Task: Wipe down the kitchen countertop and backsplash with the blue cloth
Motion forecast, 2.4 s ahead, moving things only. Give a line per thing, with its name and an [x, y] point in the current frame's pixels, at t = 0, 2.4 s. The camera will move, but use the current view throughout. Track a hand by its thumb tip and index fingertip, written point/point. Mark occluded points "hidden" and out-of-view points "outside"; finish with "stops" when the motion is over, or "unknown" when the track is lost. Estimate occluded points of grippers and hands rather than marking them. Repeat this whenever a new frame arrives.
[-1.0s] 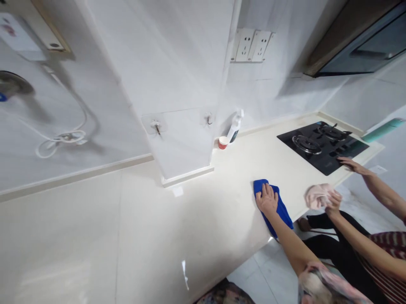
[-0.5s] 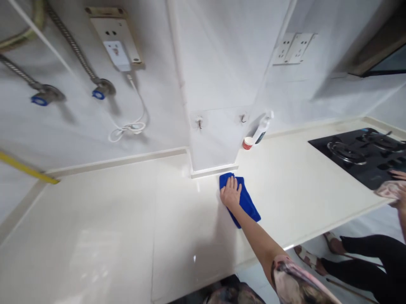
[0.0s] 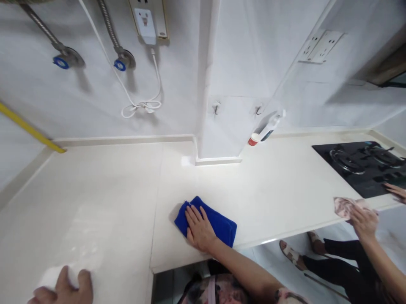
blue cloth: [206, 225] [188, 160]
left hand: [84, 271]/[67, 268] [79, 279]/[66, 276]
right hand: [186, 230]/[185, 211] [179, 153]/[185, 147]

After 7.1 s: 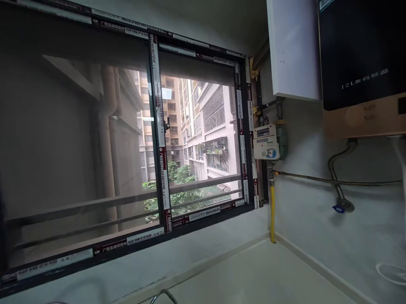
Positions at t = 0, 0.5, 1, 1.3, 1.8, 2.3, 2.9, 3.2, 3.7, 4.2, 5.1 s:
blue cloth: hidden hidden outside [278, 299] [275, 261] [279, 274] outside outside hidden hidden hidden

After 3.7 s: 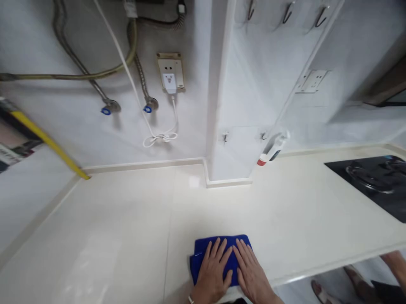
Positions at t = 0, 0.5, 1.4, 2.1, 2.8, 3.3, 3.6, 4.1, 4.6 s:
blue cloth: [223, 260] [224, 213] [223, 204] [245, 254] [247, 216] [243, 194] [240, 191] [231, 214] [224, 242]
left hand: [227, 269]/[233, 247] [227, 215]/[231, 203] [227, 206]/[229, 196] [246, 267]/[255, 248] [248, 224]/[255, 211] [244, 198]/[247, 189] [241, 194]/[244, 187] [231, 219]/[239, 208] [223, 253]/[231, 240]
right hand: [241, 266]/[232, 246] [233, 218]/[231, 202] [233, 207]/[228, 194] [262, 264]/[257, 243] [258, 222]/[256, 207] [251, 196]/[250, 186] [248, 192]/[247, 183] [241, 215]/[239, 202] [239, 252]/[232, 231]

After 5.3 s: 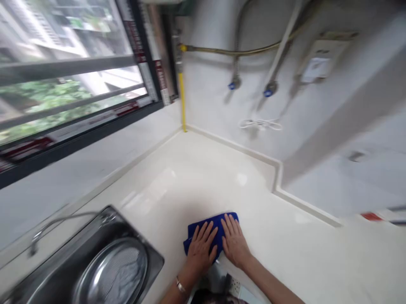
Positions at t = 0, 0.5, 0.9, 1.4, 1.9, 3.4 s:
blue cloth: [212, 235] [175, 228] [171, 220] [186, 244] [196, 262] [183, 293]
left hand: [211, 245]/[217, 228] [176, 237]/[177, 219] [171, 226]/[171, 212] [189, 254]/[187, 235] [202, 273]/[196, 252] outside/[180, 292]
right hand: [225, 236]/[221, 218] [186, 224]/[180, 210] [181, 218]/[179, 205] [198, 240]/[193, 225] [209, 255]/[201, 239] [192, 291]/[189, 265]

